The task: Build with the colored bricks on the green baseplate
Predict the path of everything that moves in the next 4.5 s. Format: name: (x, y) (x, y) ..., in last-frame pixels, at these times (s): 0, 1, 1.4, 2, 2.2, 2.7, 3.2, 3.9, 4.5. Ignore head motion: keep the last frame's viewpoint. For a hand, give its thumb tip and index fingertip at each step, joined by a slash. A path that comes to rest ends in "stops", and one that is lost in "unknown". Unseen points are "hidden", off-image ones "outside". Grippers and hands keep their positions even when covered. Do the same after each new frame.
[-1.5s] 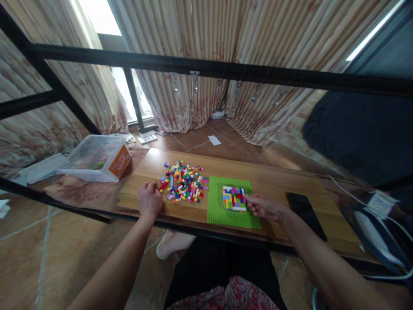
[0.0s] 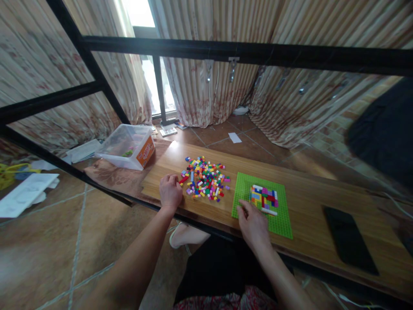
right hand: (239, 206)/(237, 201) (258, 204)/(254, 204) (274, 200)/(271, 201) (275, 197)/(279, 194) (272, 196)/(273, 194) (271, 196)/(271, 194) (299, 207)/(295, 208) (233, 208)/(228, 205) (224, 197)/(221, 198)

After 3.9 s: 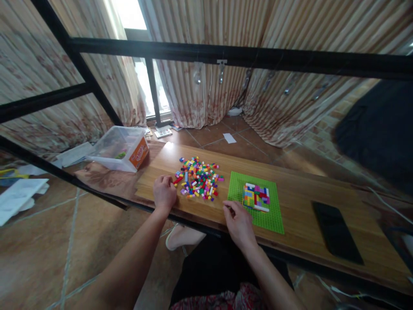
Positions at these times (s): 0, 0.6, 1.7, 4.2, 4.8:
magenta brick: hidden (217, 196) (268, 202) (265, 198) (265, 198)
right hand: (226, 206)/(222, 204) (218, 197)/(215, 197) (267, 203)/(269, 205) (267, 199)/(267, 201) (272, 198)/(267, 202)

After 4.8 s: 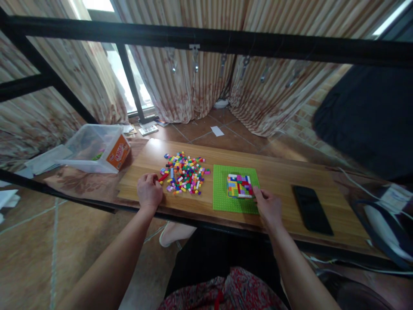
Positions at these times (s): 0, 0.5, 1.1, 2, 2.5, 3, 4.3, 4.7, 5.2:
green baseplate with brick structure: (236, 189) (235, 189) (235, 189) (244, 184) (237, 189) (234, 189) stops
white brick: hidden hidden hidden hidden hidden hidden (195, 186) (204, 183) (241, 186)
right hand: (255, 187)/(252, 191) (249, 192)/(248, 188) (247, 189)/(247, 183) (252, 211)/(240, 205) (245, 221)/(237, 225) (235, 213)/(228, 215) (195, 185)/(195, 187) (207, 184)/(207, 188) (245, 188)/(243, 188)

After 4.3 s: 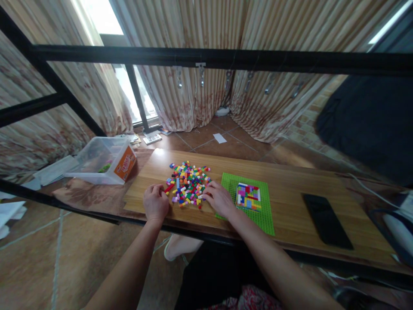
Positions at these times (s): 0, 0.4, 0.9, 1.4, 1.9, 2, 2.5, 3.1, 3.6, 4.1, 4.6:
white brick: (202, 196) (212, 193) (250, 196) stops
right hand: (202, 195)/(202, 197) (215, 195)/(215, 198) (255, 198)/(252, 198) (250, 199)/(247, 197) (248, 198)/(248, 197) (248, 198)/(249, 197) (249, 201)/(246, 197) (254, 201)/(252, 197) (251, 200)/(251, 198) (248, 200)/(248, 196) (249, 203)/(247, 197)

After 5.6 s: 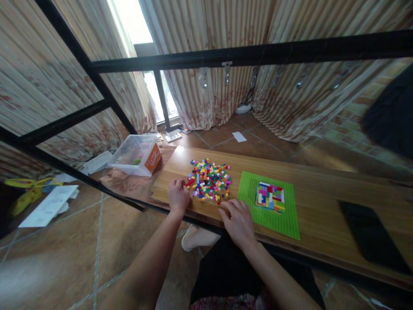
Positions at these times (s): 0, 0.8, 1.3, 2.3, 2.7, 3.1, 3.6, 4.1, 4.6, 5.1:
small yellow brick: (219, 204) (264, 208) (276, 193) (274, 192) (274, 193) hidden hidden hidden hidden hidden
right hand: (222, 209)/(221, 206) (265, 211)/(263, 209) (280, 193)/(274, 192) (283, 198)/(273, 191) (281, 200)/(270, 193) (290, 199)/(280, 191) (258, 206)/(251, 203) (233, 190)/(228, 188) (209, 181)/(206, 177) (207, 178)/(207, 178)

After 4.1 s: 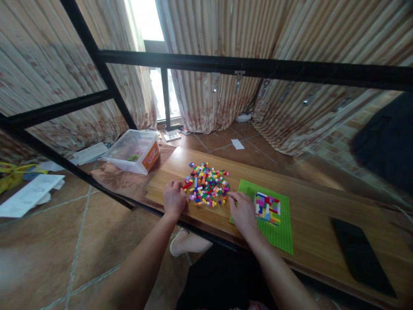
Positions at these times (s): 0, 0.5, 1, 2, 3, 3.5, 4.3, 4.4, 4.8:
small red-orange brick: hidden hidden (206, 181) (279, 202) (275, 202) (278, 202) (274, 198) (273, 197) (271, 196)
right hand: (231, 197)/(226, 195) (207, 185)/(204, 181) (206, 183)/(205, 183) (280, 204)/(278, 203) (276, 202)/(277, 203) (279, 201)/(277, 203) (276, 196)/(271, 195) stops

